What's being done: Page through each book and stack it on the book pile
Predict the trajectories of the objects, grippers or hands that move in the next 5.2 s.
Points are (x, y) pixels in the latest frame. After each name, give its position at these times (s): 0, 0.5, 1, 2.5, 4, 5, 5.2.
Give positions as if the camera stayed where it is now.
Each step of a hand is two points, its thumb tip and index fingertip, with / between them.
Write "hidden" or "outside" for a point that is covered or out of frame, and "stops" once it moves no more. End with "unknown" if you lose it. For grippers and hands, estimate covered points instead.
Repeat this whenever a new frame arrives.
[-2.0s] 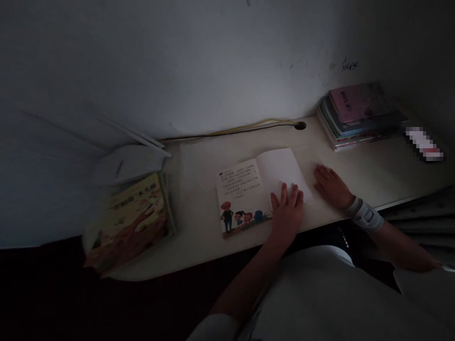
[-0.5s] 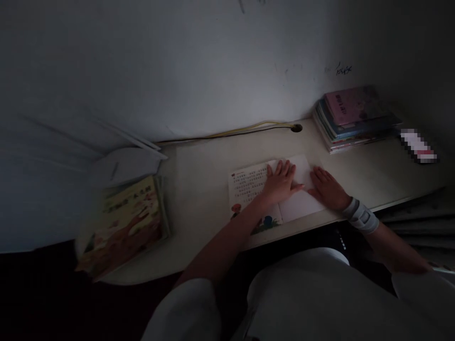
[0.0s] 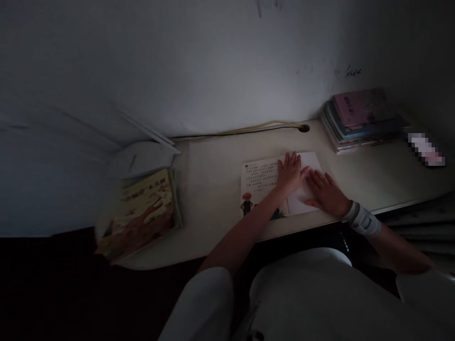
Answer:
orange illustrated children's book: (284, 189) (283, 188) (288, 192) (288, 192) (293, 186) (296, 180) (296, 182)
left hand: (307, 168)/(299, 156) (248, 186)/(240, 175) (249, 197)/(243, 183) (254, 195)/(245, 183) (252, 193)/(250, 184) (326, 196)/(326, 179) (322, 208)/(321, 188)
right hand: (304, 202)/(306, 178) (295, 222)/(284, 195) (305, 220)/(291, 196) (285, 195)/(284, 170) (289, 222)/(282, 193) (346, 149)/(350, 126) (318, 171)/(311, 158)

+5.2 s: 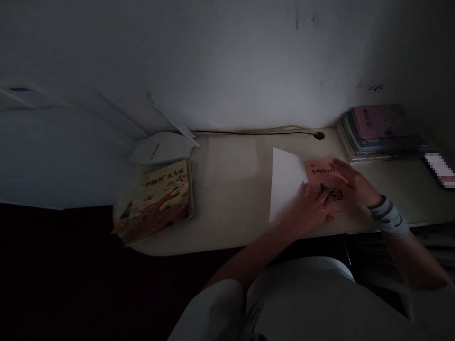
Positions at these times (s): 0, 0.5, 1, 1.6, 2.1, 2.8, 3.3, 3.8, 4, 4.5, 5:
orange illustrated children's book: (310, 188) (310, 189) (310, 186) (324, 186) stops
left hand: (333, 216)/(333, 196) (276, 207)/(267, 191) (274, 195)/(277, 197) (288, 206)/(280, 189) (292, 209)/(281, 189) (295, 214)/(287, 190) (289, 210)/(286, 189) (286, 210)/(292, 195) (287, 196)/(293, 185) (289, 174)/(290, 180) (295, 207)/(293, 205)
right hand: (334, 179)/(327, 166) (310, 201)/(305, 181) (281, 186)/(280, 162) (296, 191)/(292, 178) (295, 194)/(292, 178) (304, 222)/(297, 199) (305, 216)/(299, 194) stops

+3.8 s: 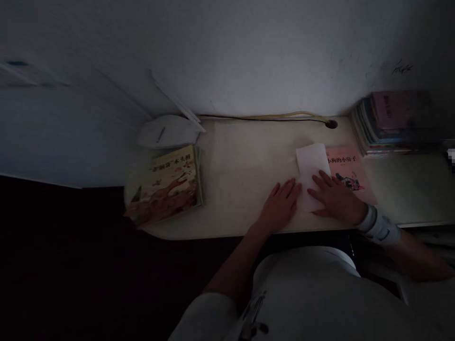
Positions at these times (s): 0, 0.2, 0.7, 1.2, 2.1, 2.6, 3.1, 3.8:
left hand: (294, 201)/(300, 187) (296, 188)/(302, 176) (298, 165)/(299, 171) (303, 199)/(301, 197) (301, 201)/(301, 200) (302, 198)/(308, 189) (305, 196)/(309, 174) (325, 218)/(316, 189)
right hand: (315, 212)/(308, 191) (314, 212)/(308, 191) (315, 213)/(309, 192) (313, 210)/(308, 190) (317, 203)/(311, 192) (316, 192)/(309, 175) (309, 170)/(308, 151) (306, 159)/(305, 152)

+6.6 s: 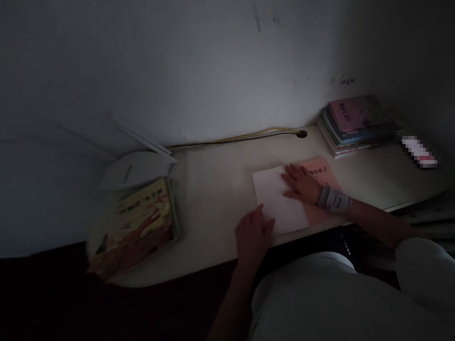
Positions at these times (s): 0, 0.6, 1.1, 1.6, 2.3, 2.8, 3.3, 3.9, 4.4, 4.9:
orange illustrated children's book: (300, 196) (299, 197) (303, 195) (305, 194) (306, 193) (316, 194) (316, 200) (309, 208) (301, 202) (300, 201)
left hand: (269, 219)/(261, 206) (245, 207)/(244, 200) unknown
right hand: (283, 199)/(281, 179) (293, 232)/(284, 196) (296, 208)/(292, 181) (293, 216)/(291, 183) (325, 179)/(307, 168) (327, 207)/(321, 195) (341, 196)/(354, 177) (326, 175)/(329, 182) (316, 177)/(315, 160) (301, 198)/(301, 177)

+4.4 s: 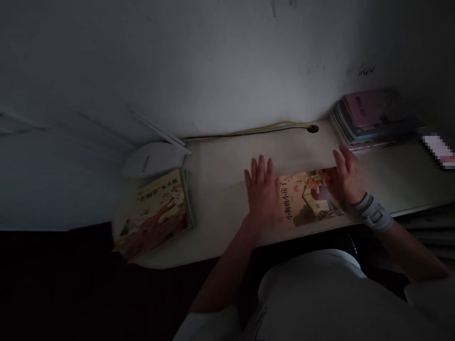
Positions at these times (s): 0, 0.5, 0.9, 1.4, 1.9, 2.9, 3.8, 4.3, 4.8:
left hand: (279, 180)/(277, 164) (307, 195)/(298, 178) (267, 178)/(268, 174) (259, 178)/(266, 177) unknown
right hand: (326, 173)/(327, 155) (310, 193)/(310, 172) (330, 169)/(329, 170) (336, 172)/(334, 170) (346, 208)/(344, 203) (340, 199)/(344, 204) (321, 193)/(321, 172) (324, 183)/(328, 167) (325, 165)/(327, 166)

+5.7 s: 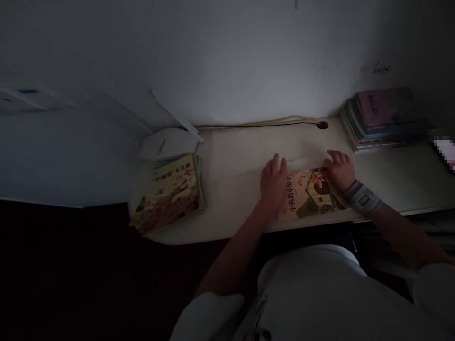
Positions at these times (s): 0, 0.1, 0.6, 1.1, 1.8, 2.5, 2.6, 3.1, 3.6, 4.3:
left hand: (287, 175)/(287, 162) (308, 185)/(305, 172) (308, 193)/(299, 174) (277, 179)/(275, 174) (280, 176)/(281, 173) (279, 174)/(277, 177) (286, 175)/(286, 168) (311, 190)/(310, 174) (295, 185)/(286, 174) (308, 167)/(299, 176)
right hand: (329, 165)/(325, 162) (327, 168)/(327, 169) (316, 185)/(315, 169) (330, 171)/(335, 155) (335, 167)/(333, 161) (329, 164)/(331, 167) (330, 165)/(332, 165) (301, 191)/(302, 173) (317, 182)/(323, 166) (321, 180)/(331, 162)

